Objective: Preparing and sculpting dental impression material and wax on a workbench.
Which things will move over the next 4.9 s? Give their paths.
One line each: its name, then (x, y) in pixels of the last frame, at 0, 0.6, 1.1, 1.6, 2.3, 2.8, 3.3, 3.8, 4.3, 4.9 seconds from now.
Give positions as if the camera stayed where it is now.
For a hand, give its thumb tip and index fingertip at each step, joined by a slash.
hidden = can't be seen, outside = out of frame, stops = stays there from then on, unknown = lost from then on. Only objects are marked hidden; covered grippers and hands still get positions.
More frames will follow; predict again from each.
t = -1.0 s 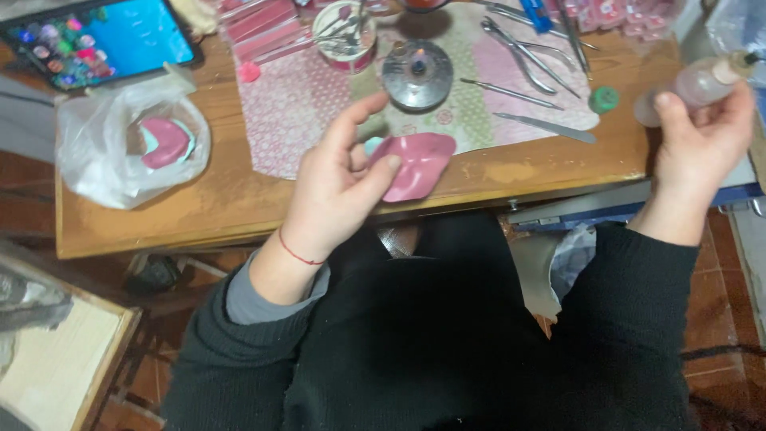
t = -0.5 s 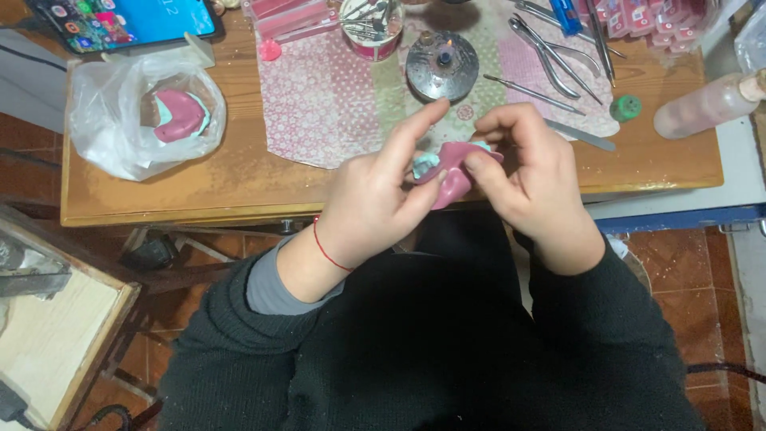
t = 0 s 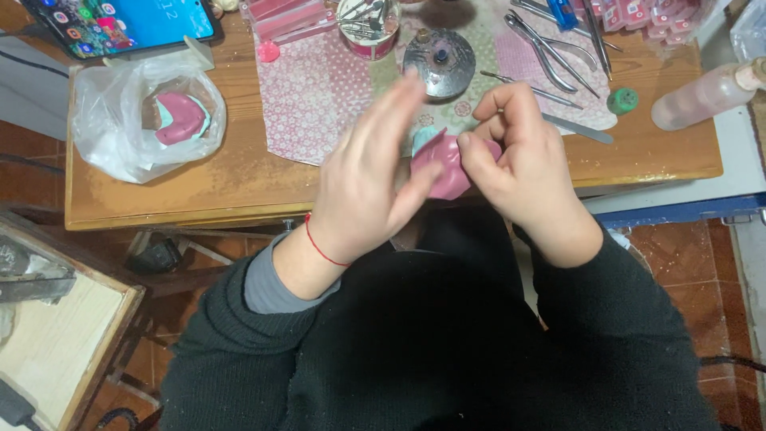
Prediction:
pink wax sheet on teal dental cast: (448, 164) (449, 160) (435, 182) (430, 173) (444, 169) (445, 181) (441, 181) (429, 182) (440, 168) (454, 217)
left hand: (441, 169)/(428, 99) (418, 185)/(429, 165) (428, 219)/(423, 177) (428, 209)/(419, 166) (423, 193)/(422, 177) (417, 187)/(432, 190) (418, 187)/(434, 190) (430, 207)/(428, 181) (432, 195)/(426, 165) (404, 165)/(405, 86)
right hand: (465, 137)/(486, 113) (463, 175)/(473, 107) (434, 206)/(446, 171) (439, 186)/(453, 156) (475, 182)/(468, 160) (466, 196)/(468, 176) (472, 190)/(468, 182) (442, 205)/(450, 170) (452, 174)/(453, 146) (463, 207)/(466, 191)

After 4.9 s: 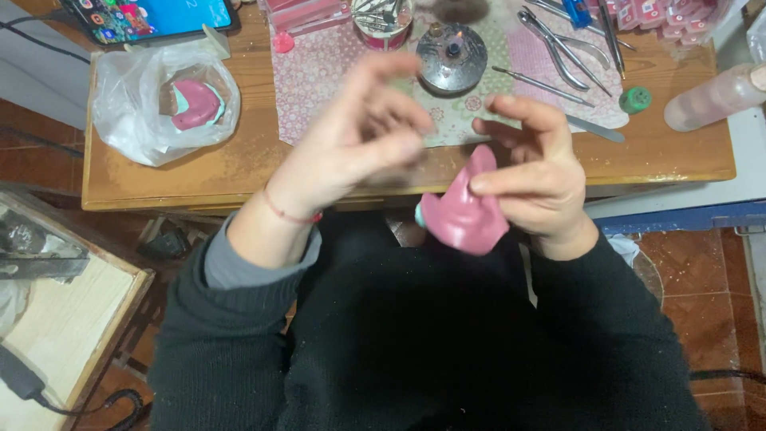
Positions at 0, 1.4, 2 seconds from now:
pink wax sheet on teal dental cast: (462, 210) (448, 135) (420, 106)
translucent plastic alcohol torch bottle: (715, 98) (745, 98) (448, 187)
left hand: (416, 155)/(419, 79) (443, 118)/(445, 67) (416, 98)/(399, 51)
right hand: (471, 201)/(475, 184) (692, 114)/(764, 91) (439, 215)/(465, 156)

